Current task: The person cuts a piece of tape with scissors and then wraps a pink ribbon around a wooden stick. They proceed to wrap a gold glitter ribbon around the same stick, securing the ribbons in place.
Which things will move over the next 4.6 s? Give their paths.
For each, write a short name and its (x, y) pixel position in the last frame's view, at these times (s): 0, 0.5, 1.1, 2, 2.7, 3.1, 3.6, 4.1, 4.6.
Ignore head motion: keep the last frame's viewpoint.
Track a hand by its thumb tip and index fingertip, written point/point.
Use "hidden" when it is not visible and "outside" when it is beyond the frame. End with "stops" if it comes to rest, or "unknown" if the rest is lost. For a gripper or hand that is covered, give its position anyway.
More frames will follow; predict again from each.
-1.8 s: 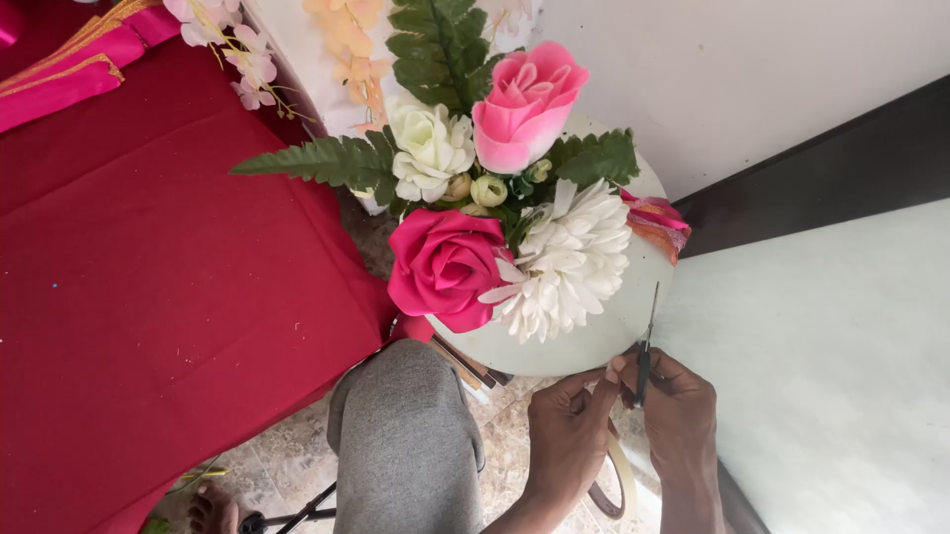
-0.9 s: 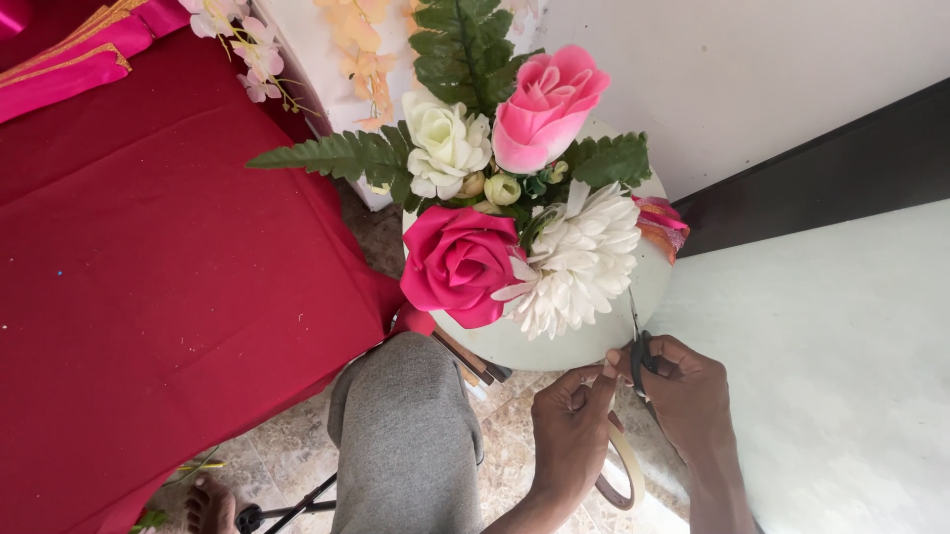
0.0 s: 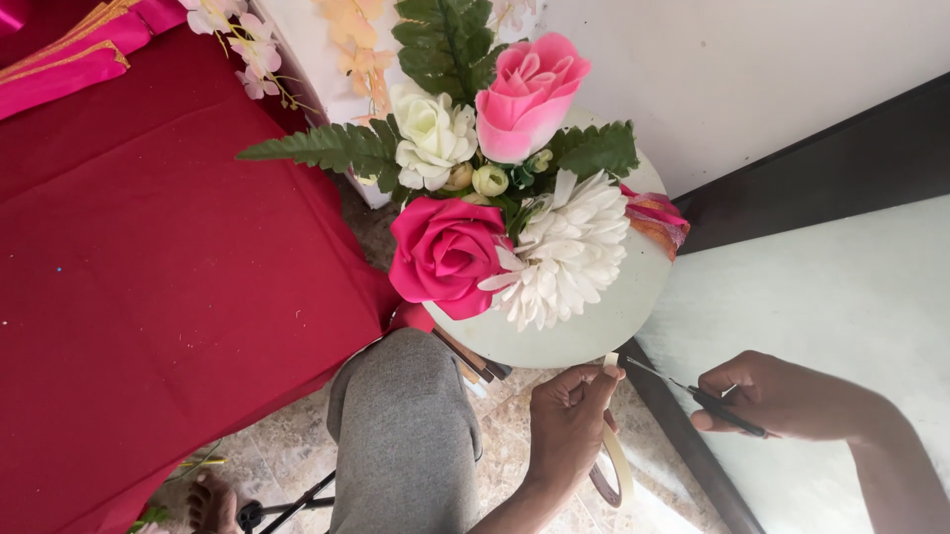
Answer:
black-handled scissors: (695, 393) (681, 383) (681, 382) (686, 331) (615, 333) (607, 325) (679, 385) stops
left hand: (618, 368)/(626, 385) (618, 369)/(623, 384) (618, 369)/(624, 384) (611, 371)/(618, 386) (610, 365)/(597, 412) (605, 371)/(616, 385) stops
right hand: (685, 423)/(751, 415) (673, 413)/(741, 396) (672, 411)/(740, 396) (673, 366)/(695, 375) (621, 358)/(651, 357) (622, 352)/(649, 352) (661, 414)/(725, 412) (664, 420)/(731, 403) (664, 418)/(732, 401)

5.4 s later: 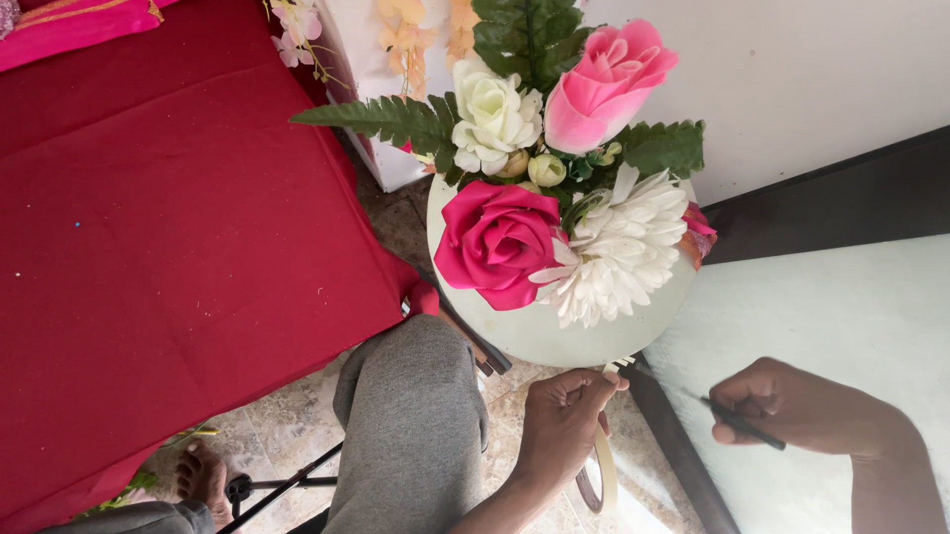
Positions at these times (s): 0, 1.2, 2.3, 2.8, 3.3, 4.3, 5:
black-handled scissors: (711, 403) (624, 334) (676, 403) (675, 400) (700, 347) (616, 342) (636, 357)
left hand: (616, 381)/(628, 393) (613, 373)/(629, 389) (613, 372)/(628, 390) (615, 379)/(632, 396) (610, 370)/(627, 385) (607, 369)/(593, 421) (608, 382)/(622, 392)
right hand: (703, 436)/(769, 423) (634, 361)/(659, 363) (664, 429)/(736, 407) (666, 426)/(739, 406) (683, 377)/(737, 390) (617, 366)/(653, 371) (620, 382)/(675, 393)

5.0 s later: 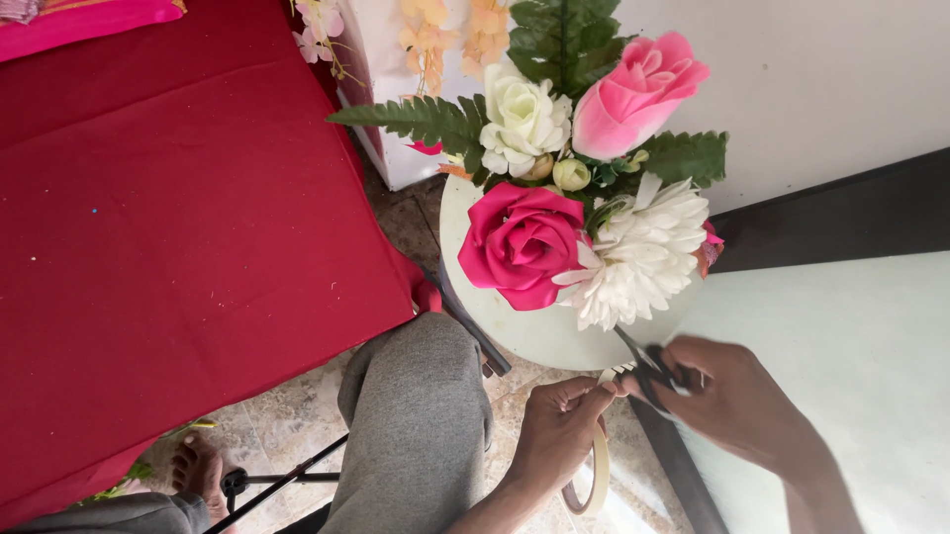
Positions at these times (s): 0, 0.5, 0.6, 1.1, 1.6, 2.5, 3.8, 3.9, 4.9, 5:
black-handled scissors: (643, 360) (678, 418) (677, 415) (669, 408) (670, 413) (630, 346) (663, 409) (666, 424) (663, 416) (662, 416)
right hand: (627, 386)/(681, 398) (664, 448)/(738, 438) (663, 442)/(733, 434) (655, 437)/(727, 424) (659, 441)/(733, 422) (618, 368)/(666, 378) (644, 434)/(701, 446) (652, 449)/(723, 451) (648, 439)/(717, 433) (648, 439)/(715, 436)

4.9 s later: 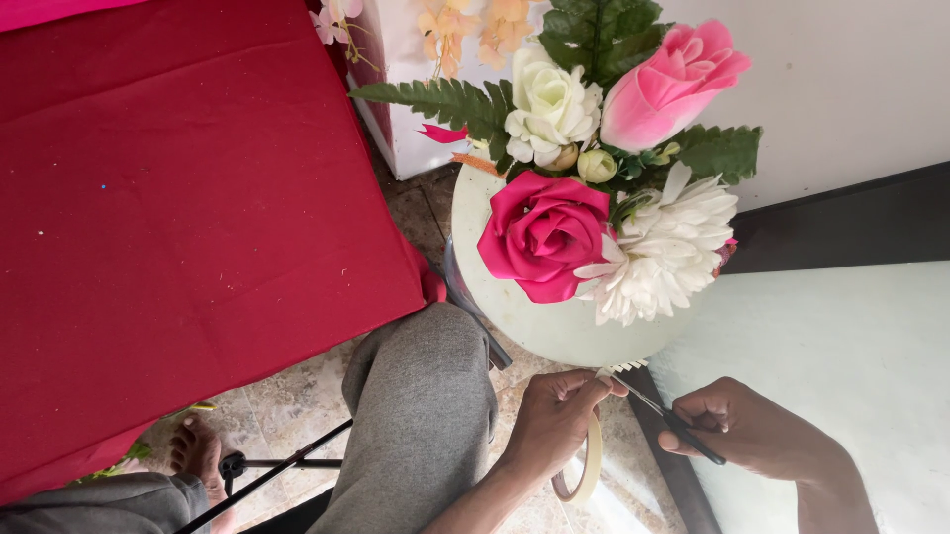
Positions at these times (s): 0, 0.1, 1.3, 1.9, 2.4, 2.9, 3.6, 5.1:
black-handled scissors: (668, 417) (668, 416) (635, 349) (609, 342) (610, 339) (666, 428) (656, 423) (606, 346)
left hand: (608, 383)/(627, 395) (609, 382)/(627, 396) (609, 378)/(623, 389) (604, 368)/(613, 392) (590, 381)/(608, 394) (593, 379)/(612, 396) (593, 380)/(611, 398) (591, 367)/(604, 392)
right hand: (652, 439)/(722, 435) (653, 439)/(720, 438) (643, 374)/(673, 381) (620, 355)/(617, 366) (611, 366)/(641, 369) (651, 451)/(713, 459) (638, 438)/(689, 451) (604, 371)/(645, 377)

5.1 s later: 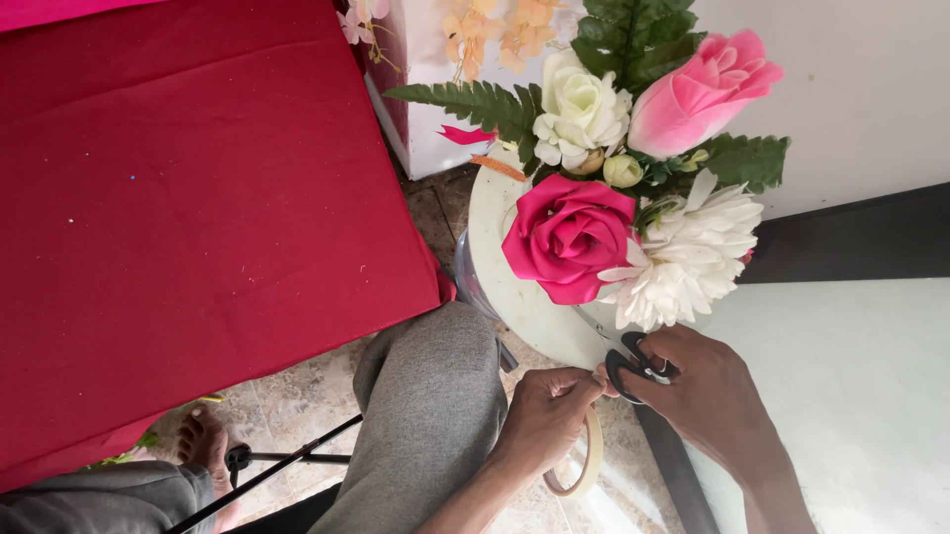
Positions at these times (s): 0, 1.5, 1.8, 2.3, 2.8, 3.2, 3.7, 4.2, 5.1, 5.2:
black-handled scissors: (620, 350) (658, 429) (657, 428) (654, 425) (689, 371) (622, 345) (604, 342) (610, 340) (646, 425) (646, 425)
left hand: (605, 370)/(618, 396) (597, 383)/(617, 404) (599, 378)/(617, 403) (598, 380)/(618, 404) (594, 378)/(614, 397) (589, 380)/(613, 397) stops
right hand: (618, 375)/(659, 382) (640, 443)/(689, 465) (647, 441)/(685, 465) (639, 442)/(688, 464) (669, 394)/(704, 417) (630, 375)/(656, 383) (608, 367)/(640, 371) (609, 362)/(654, 376) (629, 443)/(697, 440) (628, 444)/(696, 443)

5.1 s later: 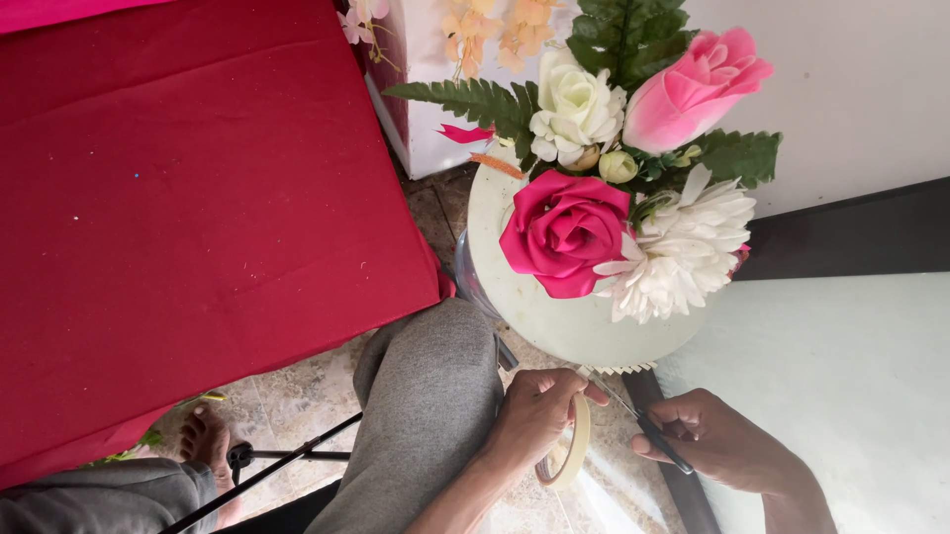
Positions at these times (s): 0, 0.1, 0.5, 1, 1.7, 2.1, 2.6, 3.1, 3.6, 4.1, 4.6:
black-handled scissors: (643, 423) (643, 422) (641, 422) (646, 428) (629, 353) (595, 340) (587, 335) (629, 394) (636, 425) (628, 420) (650, 444)
roll of cream tape: (561, 441) (561, 440) (561, 440) (554, 450) (559, 438) (561, 437) (557, 432) (554, 435) (553, 436) (554, 438) (548, 466)
left hand: (579, 383)/(604, 402) (579, 381)/(604, 401) (579, 380)/(604, 403) (579, 390)/(599, 418) (574, 377)/(592, 403) (580, 368)/(593, 402) (575, 370)/(600, 398) (571, 378)/(591, 403) (568, 380)/(587, 403) (569, 381)/(587, 406) (571, 408)/(590, 439)
right hand: (626, 440)/(692, 437) (625, 441)/(692, 440) (624, 441)/(690, 439) (630, 451)/(687, 468) (617, 379)/(677, 392) (599, 366)/(635, 374) (596, 364)/(635, 378) (610, 419)/(667, 431) (617, 441)/(670, 462) (611, 435)/(661, 460) (640, 465)/(694, 479)

